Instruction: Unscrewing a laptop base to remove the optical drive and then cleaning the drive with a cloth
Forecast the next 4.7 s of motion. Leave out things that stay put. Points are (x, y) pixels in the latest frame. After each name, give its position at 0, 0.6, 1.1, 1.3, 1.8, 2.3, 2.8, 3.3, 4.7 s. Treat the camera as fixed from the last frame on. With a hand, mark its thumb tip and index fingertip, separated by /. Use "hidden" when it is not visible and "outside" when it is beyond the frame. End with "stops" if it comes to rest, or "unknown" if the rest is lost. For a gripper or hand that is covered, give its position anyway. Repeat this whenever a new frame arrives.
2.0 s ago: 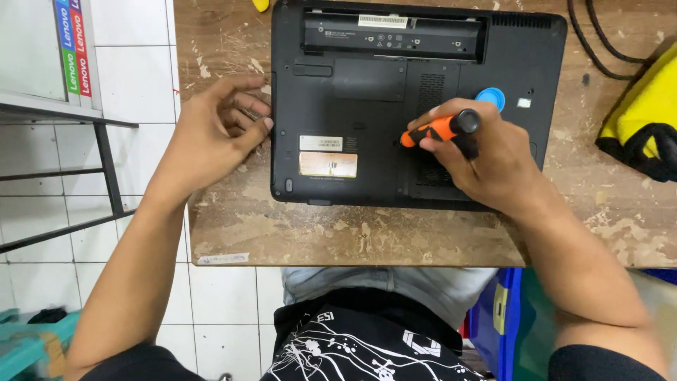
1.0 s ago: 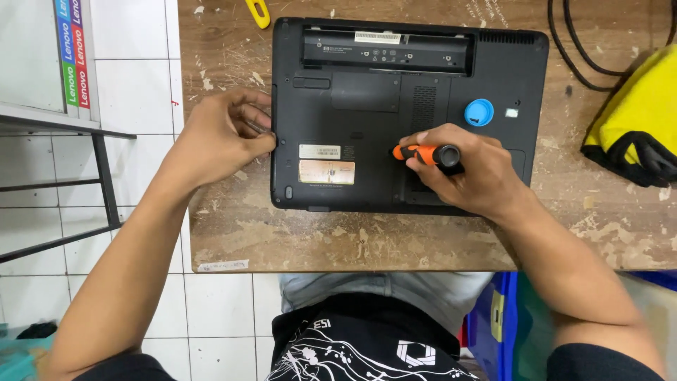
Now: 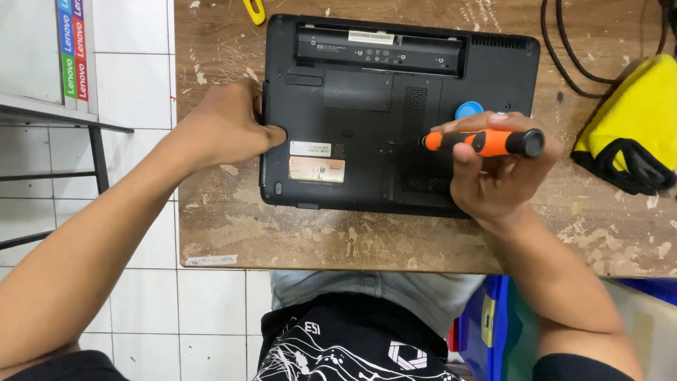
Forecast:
orange and black screwdriver: (478, 142) (550, 122) (553, 112) (557, 110) (387, 223) (395, 177) (402, 111) (455, 131) (532, 164)
silver optical drive: (261, 143) (253, 134) (239, 128) (238, 131) (185, 129) (194, 137) (274, 154) (332, 149) (374, 166)
black laptop: (397, 117) (397, 117) (397, 117) (397, 117) (396, 122) (394, 77) (398, 52) (404, 59) (415, 52)
yellow cloth with black trim: (629, 125) (629, 125) (629, 125) (629, 125) (629, 125) (629, 125) (629, 125) (629, 125) (637, 140)
left hand: (271, 139)/(260, 130) (254, 129)/(248, 122) (222, 120)/(216, 113) (230, 109)/(221, 107) (149, 111)/(144, 94) (148, 122)/(134, 95) (240, 145)/(214, 108) (293, 84)/(322, 73) (385, 96)/(412, 103)
right hand: (459, 151)/(496, 131) (532, 127)/(577, 106) (558, 113)/(578, 82) (543, 121)/(544, 88) (400, 200)/(371, 182) (388, 160)/(380, 130) (384, 101)/(391, 65) (436, 138)/(461, 103) (648, 105)/(661, 107)

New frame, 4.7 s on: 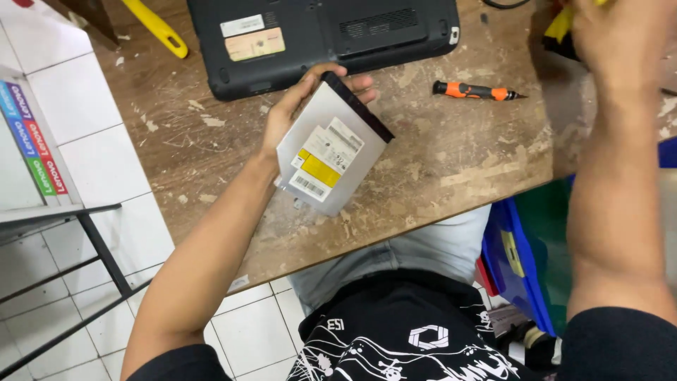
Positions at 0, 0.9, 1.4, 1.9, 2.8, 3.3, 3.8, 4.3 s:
silver optical drive: (331, 146) (337, 148) (350, 145) (338, 149) (344, 141) (353, 135) (348, 137) (342, 145)
yellow cloth with black trim: (563, 30) (315, 116) (395, 145) (304, 103) (291, 131) (341, 203) (402, 151) (287, 125)
left hand: (314, 78)/(342, 75) (307, 63)/(338, 122) (315, 74)/(344, 109) (294, 61)/(354, 98) (280, 66)/(342, 94) (321, 76)/(335, 100) (300, 61)/(346, 97) (284, 71)/(343, 98)
right hand: outside (348, 114)/(326, 101) (408, 159)/(404, 127) (336, 110)/(322, 83) (323, 152)/(299, 114) (367, 214)/(339, 193) (419, 161)/(393, 129) (321, 130)/(305, 96)

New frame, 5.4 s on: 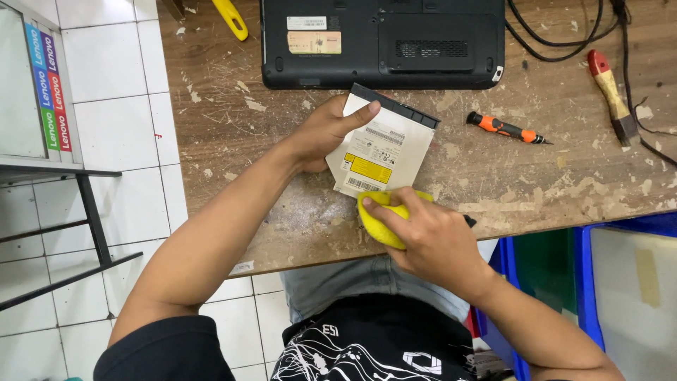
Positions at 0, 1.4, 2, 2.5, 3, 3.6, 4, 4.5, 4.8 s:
yellow cloth with black trim: (385, 217) (366, 191) (420, 171) (381, 117) (362, 169) (425, 202) (404, 128) (355, 130) (353, 198)
left hand: (375, 103)/(384, 121) (334, 61)/(382, 122) (337, 62)/(378, 119) (337, 60)/(370, 120) (329, 60)/(377, 120) (335, 62)/(381, 117) (330, 63)/(385, 104) (323, 72)/(375, 111) (327, 64)/(384, 104)
right hand: (381, 239)/(372, 213) (367, 213)/(348, 176) (414, 189)/(407, 149) (375, 136)/(374, 98) (359, 190)/(351, 152) (422, 222)/(405, 185) (408, 147)/(401, 118) (354, 150)/(351, 118) (357, 218)/(339, 187)

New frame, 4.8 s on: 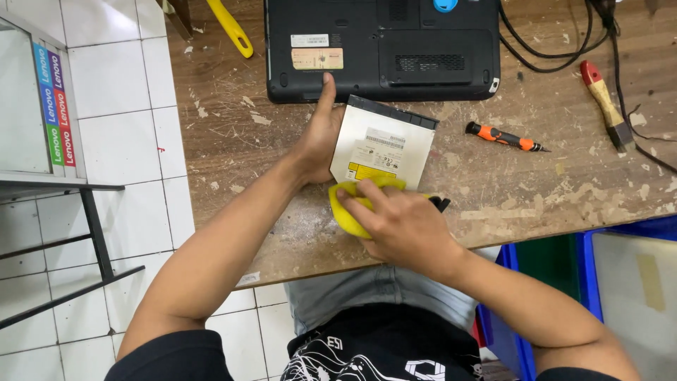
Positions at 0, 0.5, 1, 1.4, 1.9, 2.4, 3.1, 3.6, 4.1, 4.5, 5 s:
silver optical drive: (384, 151) (382, 155) (371, 162) (379, 157) (382, 156) (382, 155) (388, 140) (391, 139) (394, 132) (388, 140) (396, 129)
yellow cloth with black trim: (357, 207) (414, 188) (365, 126) (379, 155) (390, 131) (391, 139) (426, 150) (428, 150) (424, 144) (366, 108) (373, 192)
left hand: (330, 79)/(385, 116) (337, 74)/(393, 112) (336, 83)/(380, 115) (337, 77)/(384, 117) (337, 77)/(384, 114) (335, 82)/(385, 116) (337, 80)/(390, 97) (345, 76)/(397, 99) (362, 74)/(400, 99) (336, 68)/(392, 92) (360, 73)/(407, 103)
right hand: (361, 227)/(343, 197) (414, 209)/(399, 177) (367, 146)/(360, 120) (381, 177)/(369, 149) (391, 150)/(387, 127) (389, 158)/(387, 131) (426, 170)/(420, 139) (428, 171)/(425, 143) (424, 163)/(421, 132) (362, 129)/(363, 101) (376, 217)/(365, 186)

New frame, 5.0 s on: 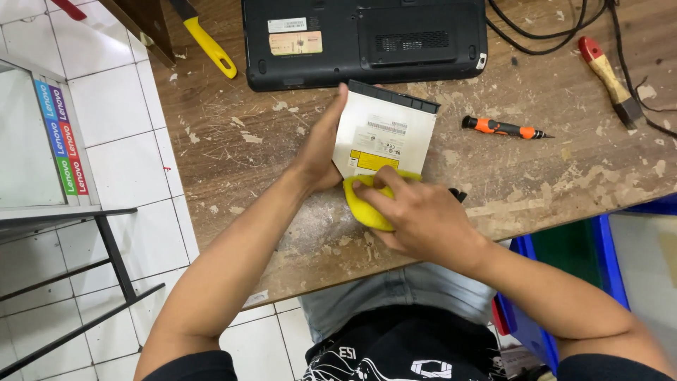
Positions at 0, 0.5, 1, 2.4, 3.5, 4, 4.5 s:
silver optical drive: (386, 135) (384, 144) (375, 143) (369, 122) (369, 123) (367, 128) (376, 127)
yellow cloth with black trim: (370, 201) (455, 157) (426, 128) (406, 96) (449, 150) (354, 110) (473, 91)
left hand: (342, 84)/(395, 107) (372, 110)/(372, 105) (383, 127)/(365, 99) (343, 80)/(349, 85) (309, 74)/(368, 87) (307, 71)/(363, 106) (307, 75)/(363, 88)
right hand: (376, 226)/(361, 195) (447, 172)/(450, 120) (425, 131)/(423, 76) (400, 105)/(405, 67) (448, 161)/(440, 128) (356, 123)/(341, 92) (482, 101)/(452, 73)

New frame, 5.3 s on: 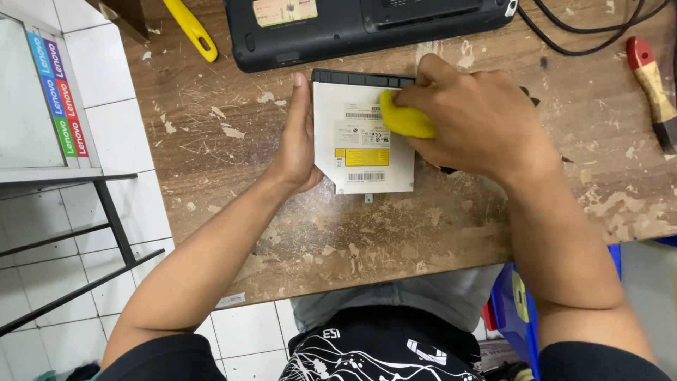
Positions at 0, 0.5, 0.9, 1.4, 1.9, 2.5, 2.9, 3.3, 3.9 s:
silver optical drive: (364, 133) (363, 133) (362, 127) (366, 129) (364, 136) (331, 115) (308, 87) (335, 114) (322, 93)
yellow cloth with black trim: (407, 116) (336, 141) (345, 146) (432, 188) (498, 67) (409, 109) (407, 147) (410, 102) (453, 97)
left hand: (296, 76)/(371, 87) (284, 71)/(350, 82) (280, 70)/(350, 89) (345, 94)/(346, 92) (345, 104)/(344, 97) (297, 79)/(309, 78) (271, 63)/(284, 63) (299, 77)/(311, 74) (279, 65)/(293, 55)
right hand: (405, 132)/(401, 97) (331, 164)/(317, 120) (345, 165)/(332, 127) (438, 211)/(407, 187) (492, 66)/(470, 5) (398, 105)/(379, 73) (395, 148)/(370, 130) (393, 101)/(383, 73) (429, 96)/(427, 56)

